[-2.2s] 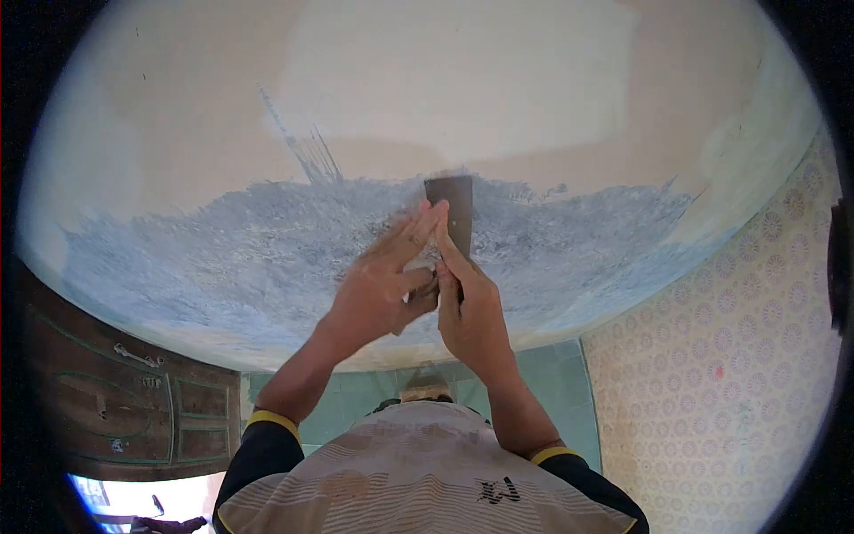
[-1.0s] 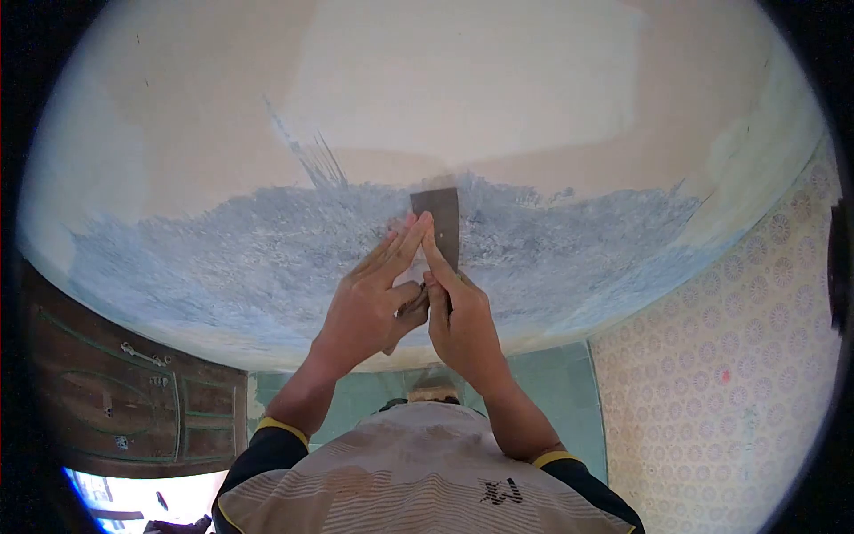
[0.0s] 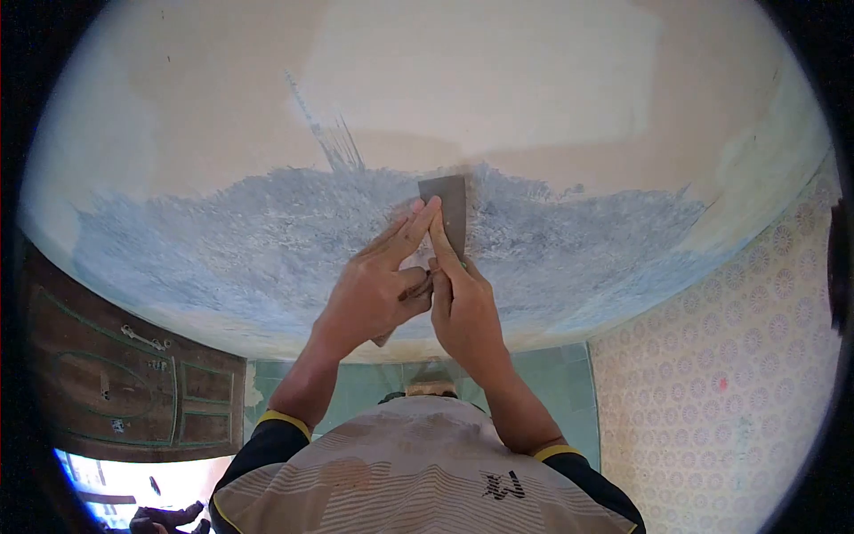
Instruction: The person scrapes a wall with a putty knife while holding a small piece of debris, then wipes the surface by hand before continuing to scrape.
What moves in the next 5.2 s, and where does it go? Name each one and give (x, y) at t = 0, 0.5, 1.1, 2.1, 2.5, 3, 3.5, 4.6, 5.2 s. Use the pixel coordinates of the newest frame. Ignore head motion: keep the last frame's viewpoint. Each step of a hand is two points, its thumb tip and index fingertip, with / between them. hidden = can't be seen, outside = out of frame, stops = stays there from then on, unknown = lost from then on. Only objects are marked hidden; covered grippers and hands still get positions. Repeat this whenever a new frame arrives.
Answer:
green-handled putty knife: (451, 242) (454, 239) (528, 267) (538, 255) (590, 244) (589, 246) (593, 245) (589, 244) (563, 246)
worn wooden-handled scraper: (406, 302) (411, 299) (483, 310) (481, 305) (475, 298) (469, 300) (452, 263) stops
left hand: (429, 288)/(414, 277) (431, 281)/(415, 277) (495, 302)/(481, 301) (495, 300)/(477, 300) (486, 292)/(478, 293) (479, 289)/(473, 290) (458, 248)/(453, 249) (455, 245)/(449, 246) (458, 240)/(450, 243)
right hand: (437, 266)/(433, 219) (439, 262)/(442, 213) (515, 276)/(539, 236) (522, 258)/(557, 225) (576, 246)/(615, 224) (569, 247)/(607, 223) (574, 244)/(615, 224) (567, 242)/(606, 226) (557, 241)/(597, 223)

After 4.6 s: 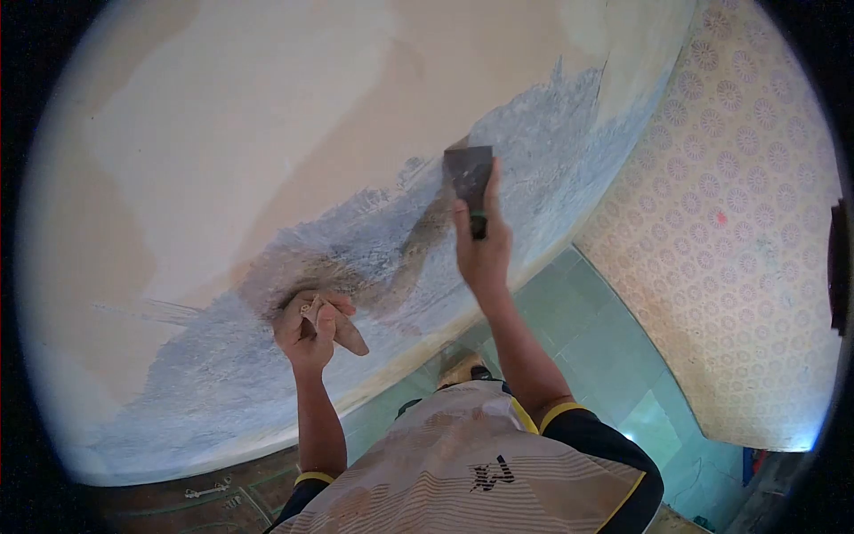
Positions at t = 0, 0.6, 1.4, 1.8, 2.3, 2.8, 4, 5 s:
green-handled putty knife: (475, 203) (447, 225) (454, 221) (469, 212) (448, 232) (486, 203) (486, 200) (435, 241)
right hand: (450, 217)/(482, 171) (439, 221)/(469, 175) (447, 216)/(478, 172) (449, 221)/(477, 174) (437, 236)/(461, 188) (468, 211)/(499, 164) (462, 211)/(488, 161) (419, 253)/(441, 196)

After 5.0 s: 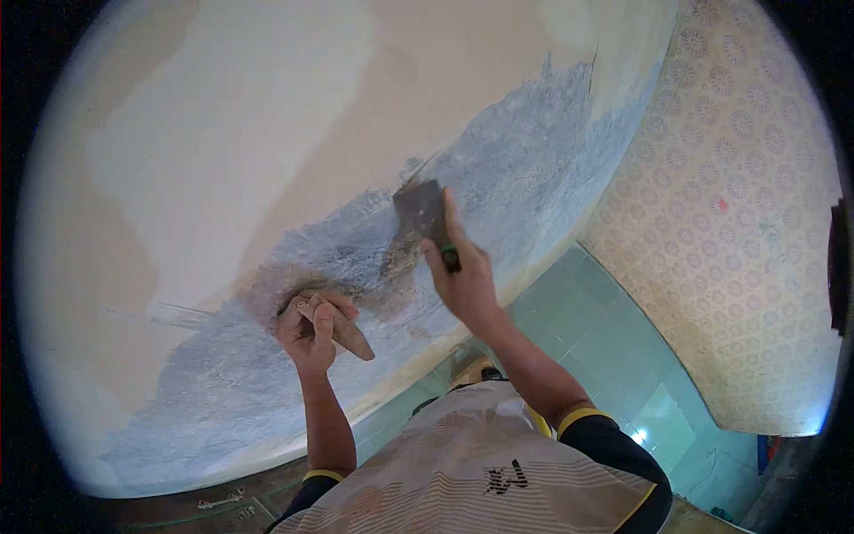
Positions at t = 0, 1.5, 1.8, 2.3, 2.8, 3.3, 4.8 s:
green-handled putty knife: (438, 238) (432, 251) (447, 265) (440, 254) (433, 254) (431, 260) (423, 270)
worn wooden-handled scraper: (336, 326) (369, 298) (417, 280) (406, 252) (399, 255) (394, 261) (390, 265)
left hand: (324, 305)/(333, 307) (372, 294)/(373, 285) (413, 260)/(427, 265) (421, 222)/(430, 251) (408, 228)/(419, 244) (404, 227)/(417, 244) (404, 232)/(414, 249)
right hand: (422, 251)/(440, 194) (421, 259)/(450, 201) (433, 277)/(461, 217) (428, 259)/(460, 198) (420, 264)/(447, 203) (423, 264)/(447, 201) (417, 268)/(442, 209)

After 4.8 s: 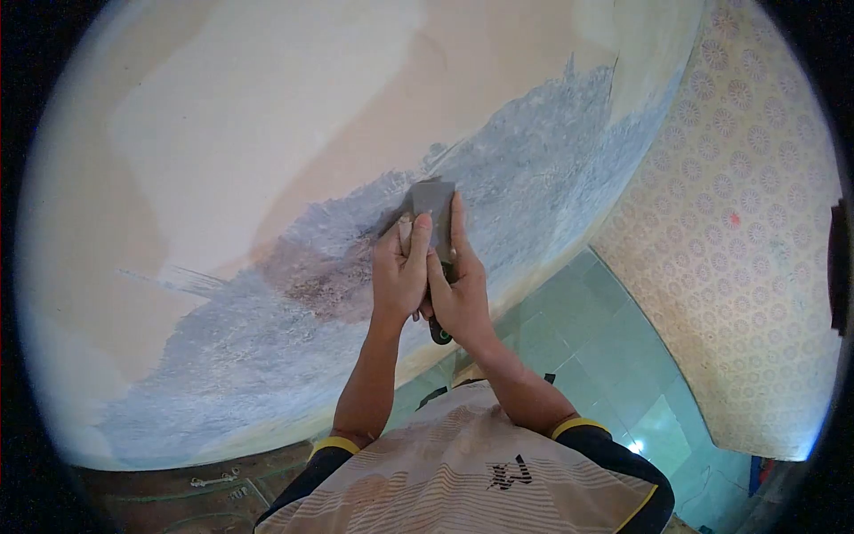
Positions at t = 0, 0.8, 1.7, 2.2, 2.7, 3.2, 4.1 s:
green-handled putty knife: (440, 254) (454, 245) (443, 256) (447, 244) (440, 243) (426, 241) (424, 247)
worn wooden-handled scraper: (408, 247) (419, 238) (407, 250) (411, 240) (404, 244) (387, 254) (392, 248)
left hand: (424, 216)/(432, 234) (428, 211)/(436, 231) (420, 224)/(427, 235) (424, 212)/(435, 233) (418, 217)/(427, 239) (401, 224)/(413, 240) (406, 217)/(406, 244)
right hand: (435, 252)/(463, 195) (440, 249)/(467, 191) (429, 260)/(457, 207) (440, 250)/(467, 194) (435, 250)/(461, 194) (424, 253)/(446, 192) (416, 254)/(443, 199)

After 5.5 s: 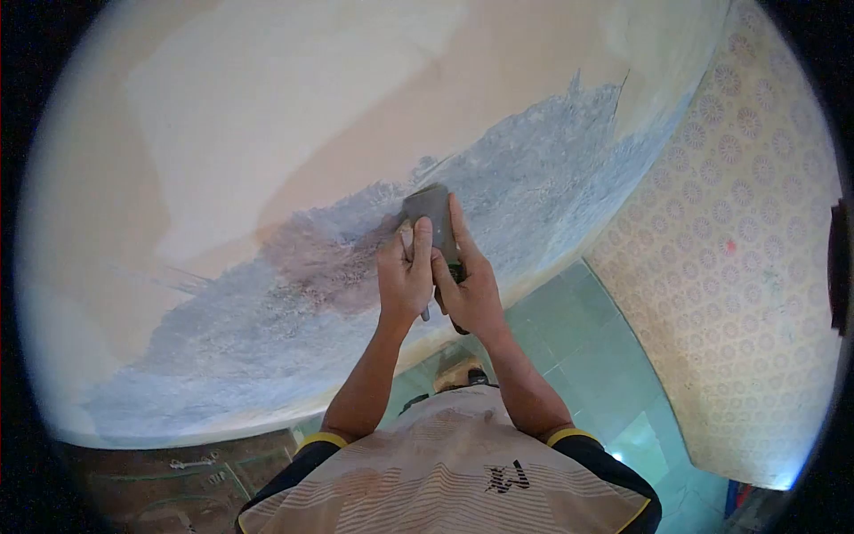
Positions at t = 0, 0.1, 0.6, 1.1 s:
green-handled putty knife: (447, 251) (451, 258) (466, 245) (445, 241)
worn wooden-handled scraper: (412, 259) (416, 260) (432, 262) (418, 249)
left hand: (420, 225)/(427, 242) (430, 225)/(437, 247) (442, 226)/(448, 252) (431, 215)/(445, 234)
right hand: (435, 260)/(458, 200) (438, 269)/(462, 213) (463, 276)/(487, 231) (448, 271)/(443, 224)

